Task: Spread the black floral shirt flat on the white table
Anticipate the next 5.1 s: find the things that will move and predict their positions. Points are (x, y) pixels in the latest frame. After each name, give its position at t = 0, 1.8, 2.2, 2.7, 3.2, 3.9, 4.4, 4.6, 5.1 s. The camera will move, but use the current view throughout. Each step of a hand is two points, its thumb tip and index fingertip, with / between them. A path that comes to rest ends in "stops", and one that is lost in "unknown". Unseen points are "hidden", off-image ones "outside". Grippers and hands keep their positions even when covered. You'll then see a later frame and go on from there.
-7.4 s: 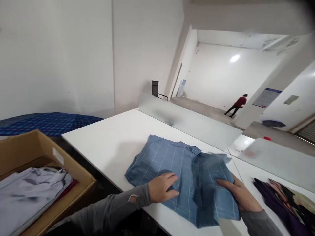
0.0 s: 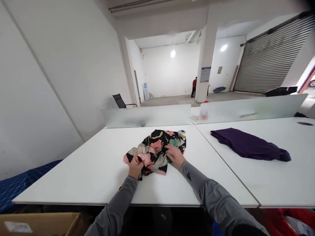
black floral shirt: (157, 151) (156, 158) (156, 159) (156, 160) (157, 156) (159, 162) (158, 164) (159, 165) (159, 167)
right hand: (169, 153)/(167, 152) (169, 117)/(173, 111) (191, 164)/(193, 166) (199, 131)/(201, 125) (207, 156)/(204, 156) (183, 183)/(187, 188) (184, 188)/(187, 188) (180, 183)/(177, 182) (184, 180)/(181, 182)

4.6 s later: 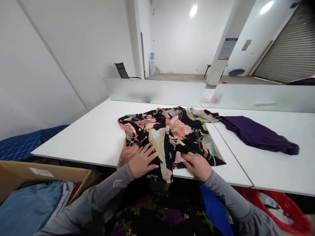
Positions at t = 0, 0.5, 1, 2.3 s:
left hand: (157, 165)/(160, 154) (155, 160)/(157, 150) (133, 120)/(134, 121) (112, 105)/(113, 106)
right hand: (185, 161)/(182, 159) (192, 159)/(188, 160) (168, 117)/(170, 116) (172, 126)/(172, 122)

